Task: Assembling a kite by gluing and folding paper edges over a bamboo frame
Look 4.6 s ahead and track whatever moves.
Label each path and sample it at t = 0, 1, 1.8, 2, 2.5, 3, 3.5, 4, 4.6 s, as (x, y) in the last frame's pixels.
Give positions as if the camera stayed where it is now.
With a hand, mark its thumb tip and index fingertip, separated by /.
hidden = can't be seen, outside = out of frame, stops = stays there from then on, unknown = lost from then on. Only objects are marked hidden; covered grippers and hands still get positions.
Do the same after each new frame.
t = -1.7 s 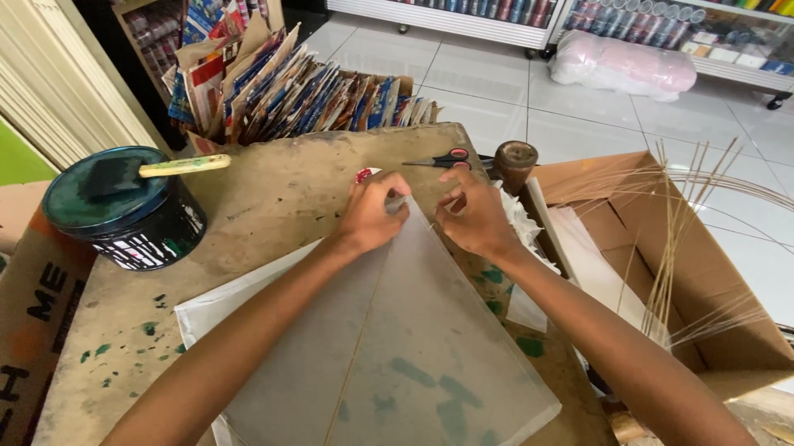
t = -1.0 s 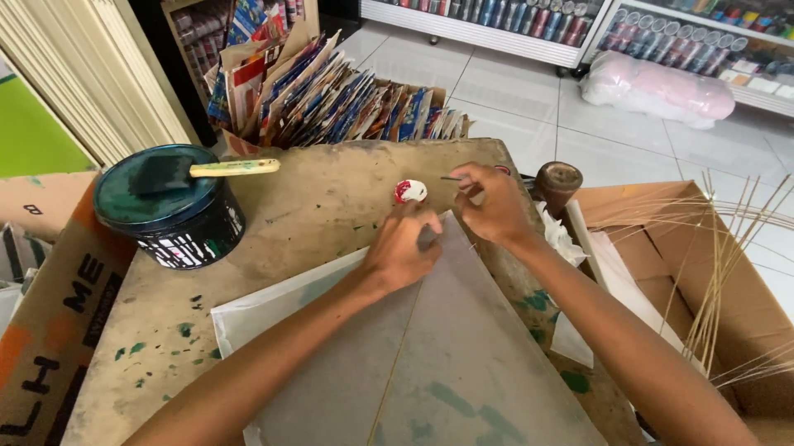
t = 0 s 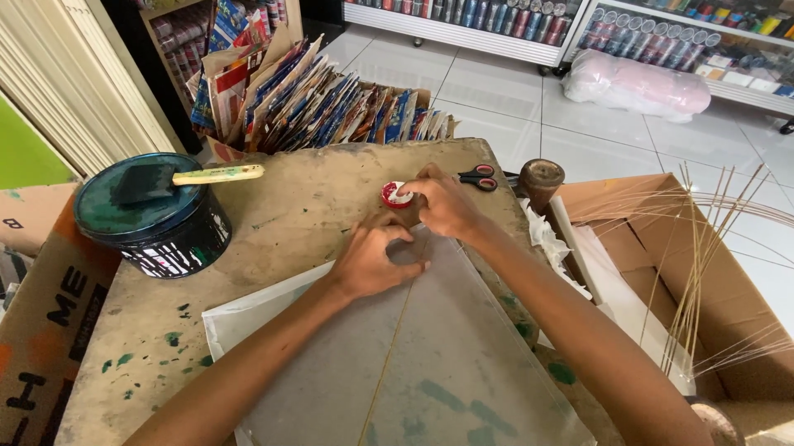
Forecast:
white paper kite with bamboo frame: (386, 364) (378, 361) (362, 351) (360, 352) (356, 352) (354, 352) (355, 350) (354, 349) (353, 356)
left hand: (422, 266)/(413, 243) (430, 265)/(435, 247) (412, 263)/(433, 250) (411, 264)/(434, 251) (412, 265)/(430, 252) (419, 265)/(432, 248) (441, 285)/(436, 249) stops
right hand: (421, 204)/(401, 196) (473, 231)/(450, 222) (465, 234)/(444, 221) (461, 234)/(441, 221) (459, 241)/(441, 228) (459, 248)/(442, 234) (466, 257)/(446, 249) (477, 278)/(456, 270) (456, 216)/(427, 204)

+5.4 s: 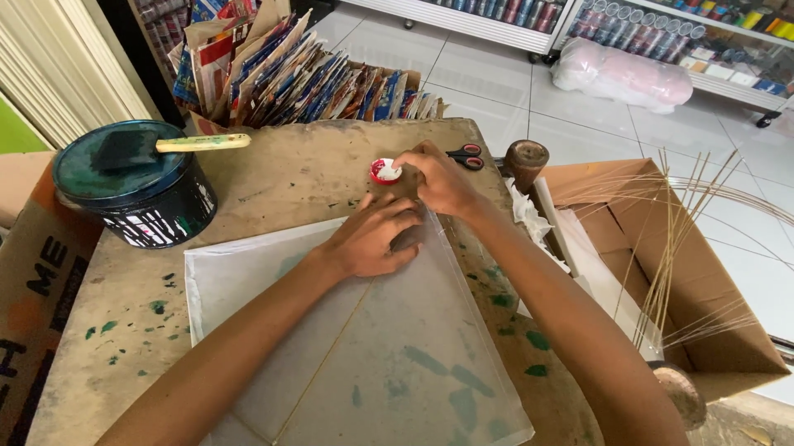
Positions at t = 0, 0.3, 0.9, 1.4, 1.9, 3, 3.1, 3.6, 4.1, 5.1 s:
left hand: (419, 245)/(418, 228) (421, 249)/(422, 230) (439, 263)/(431, 236) (435, 259)/(433, 235) (435, 259)/(434, 235) (434, 259)/(434, 234) (435, 259)/(434, 236) (435, 259)/(433, 234) (423, 237)/(426, 223) (399, 251)/(389, 239)
right hand: (423, 171)/(392, 166) (445, 189)/(421, 184) (471, 257)/(452, 248) (469, 264)/(449, 253) (481, 279)/(452, 266) (506, 340)/(471, 323) (511, 345)/(473, 330) (522, 371)/(487, 355) (503, 276)/(475, 258) (409, 177)/(385, 175)

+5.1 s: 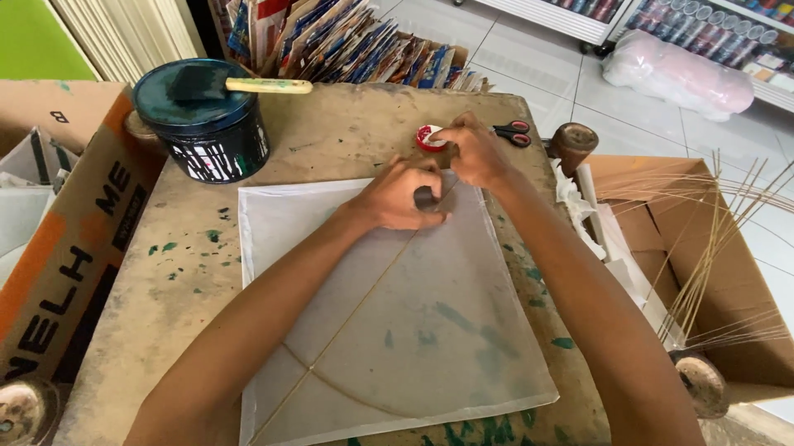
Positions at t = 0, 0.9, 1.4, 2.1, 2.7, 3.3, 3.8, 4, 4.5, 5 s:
white paper kite with bamboo frame: (375, 285) (378, 283) (380, 290) (383, 290) (382, 288) (387, 293) (389, 295) (390, 295) (377, 290) (371, 284)
left hand: (440, 214)/(432, 202) (446, 226)/(435, 205) (507, 280)/(493, 258) (514, 294)/(500, 292) (509, 295)/(502, 285) (506, 293)/(500, 285) (509, 293)/(499, 286) (509, 293)/(498, 285) (511, 265)/(501, 270) (446, 195)/(430, 170)
right hand: (453, 147)/(429, 143) (519, 192)/(492, 170) (572, 335)/(539, 320) (559, 339)/(520, 314) (552, 342)/(513, 322) (569, 378)/(531, 348) (583, 417)/(539, 378) (599, 422)/(548, 391) (614, 350)/(574, 330) (490, 157)/(463, 138)

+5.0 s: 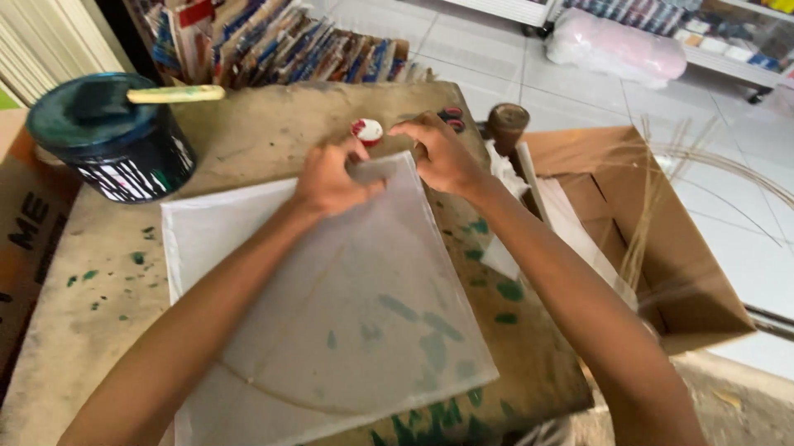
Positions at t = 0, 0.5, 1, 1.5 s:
left hand: (381, 187)/(364, 164) (386, 194)/(367, 174) (389, 197)/(372, 179) (435, 263)/(420, 246)
right hand: (420, 144)/(391, 128) (391, 135)/(367, 132) (401, 126)/(374, 126) (481, 228)/(450, 226)

